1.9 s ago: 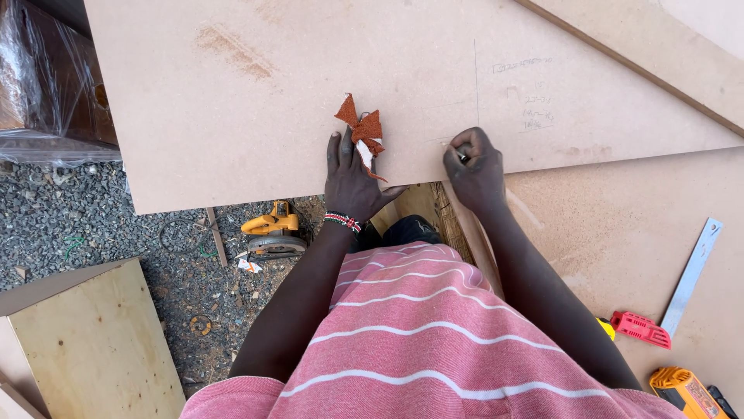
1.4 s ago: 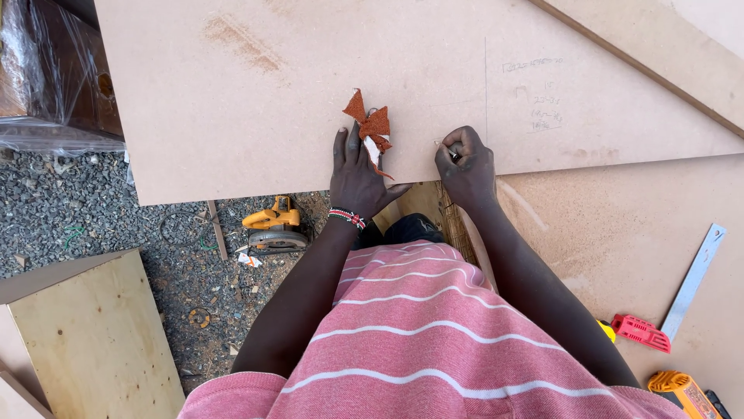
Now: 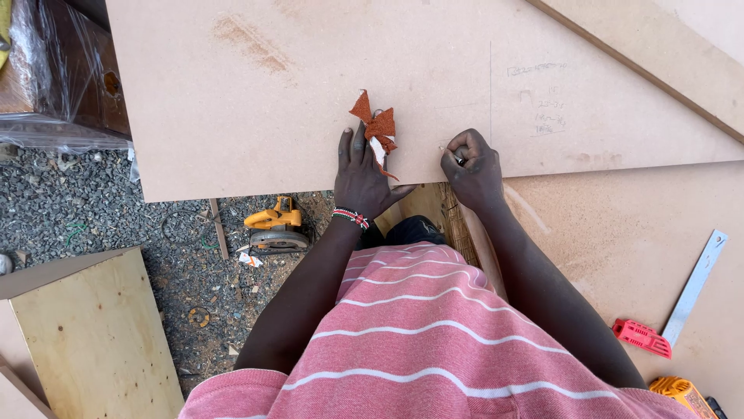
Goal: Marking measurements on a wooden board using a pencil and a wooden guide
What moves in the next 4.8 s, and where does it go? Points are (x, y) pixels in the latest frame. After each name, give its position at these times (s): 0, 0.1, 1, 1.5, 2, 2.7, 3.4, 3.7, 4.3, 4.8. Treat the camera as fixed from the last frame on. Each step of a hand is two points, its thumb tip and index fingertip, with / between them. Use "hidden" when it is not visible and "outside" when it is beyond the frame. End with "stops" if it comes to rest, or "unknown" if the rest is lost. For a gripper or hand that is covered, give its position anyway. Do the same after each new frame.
short pencil: (457, 157) (458, 153) (448, 125) (449, 118) (450, 117) (461, 117) (465, 123) (462, 125) (466, 133) (469, 144)
right hand: (450, 151)/(451, 150) (451, 149)/(452, 149) (441, 119)/(442, 115) (444, 115)/(445, 111) (443, 114)/(445, 111) (450, 114)/(455, 113) (455, 118)/(459, 118) (451, 119)/(456, 119) (460, 133)/(458, 129) (463, 143)/(453, 136)

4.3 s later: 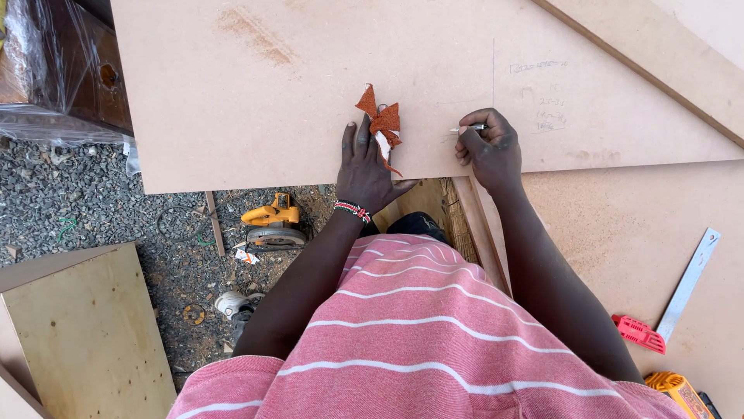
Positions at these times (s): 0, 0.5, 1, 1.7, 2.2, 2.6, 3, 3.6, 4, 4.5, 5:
short pencil: (470, 128) (473, 139) (588, 132) (586, 113) (585, 113) (585, 113) (585, 113) (586, 114) (548, 138) (550, 142) (557, 144)
right hand: (464, 128)/(461, 124) (466, 139)/(457, 131) (579, 129)/(575, 119) (582, 113)/(573, 107) (583, 113)/(574, 108) (581, 113)/(574, 107) (581, 113)/(574, 106) (582, 113)/(574, 106) (543, 136)/(535, 133) (545, 143)/(535, 138) (549, 146)/(541, 142)

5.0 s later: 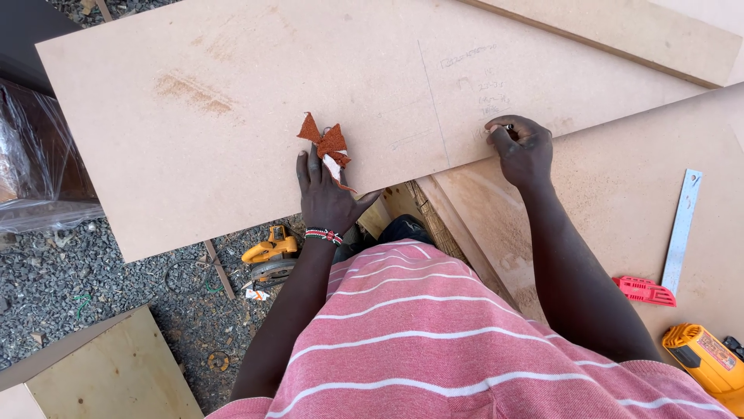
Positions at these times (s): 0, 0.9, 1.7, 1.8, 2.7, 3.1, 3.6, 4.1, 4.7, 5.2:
short pencil: (502, 127) (516, 122) (534, 215) (535, 220) (550, 192) (514, 143) (511, 136) (518, 135) (511, 138) (519, 138)
left hand: (380, 192)/(339, 158) (380, 192)/(338, 163) (384, 196)/(333, 163) (383, 199)/(328, 170) (369, 210)/(304, 194) (402, 165)/(353, 127) (446, 132)/(395, 97) (409, 117)/(371, 102) (380, 141)/(339, 138) (377, 144)/(337, 136)
right hand: (496, 130)/(487, 128) (511, 121)/(502, 119) (534, 213)/(529, 200) (534, 217)/(529, 203) (546, 189)/(535, 181) (508, 145)/(502, 136) (507, 141)/(505, 131) (512, 136)/(516, 132) (508, 137)/(509, 134) (515, 138)/(520, 132)

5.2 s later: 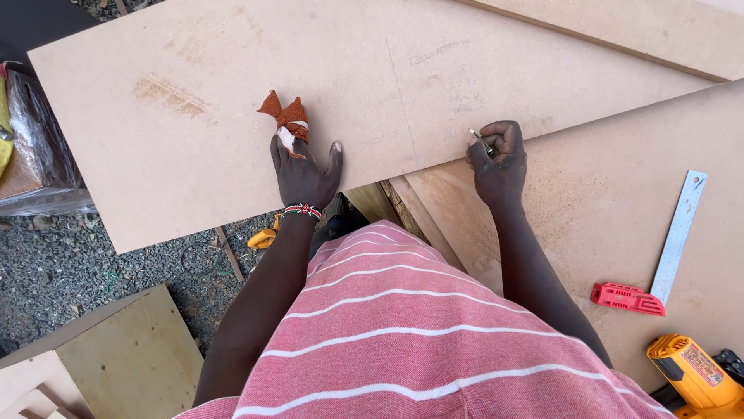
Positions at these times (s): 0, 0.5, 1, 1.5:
short pencil: (481, 141) (477, 143) (503, 127) (607, 187)
left hand: (338, 145)/(301, 137) (338, 146)/(300, 137) (287, 181)/(236, 174) (117, 259)/(84, 285)
right hand: (477, 140)/(482, 135) (474, 141)/(476, 137) (495, 125)/(485, 118) (589, 186)/(598, 164)

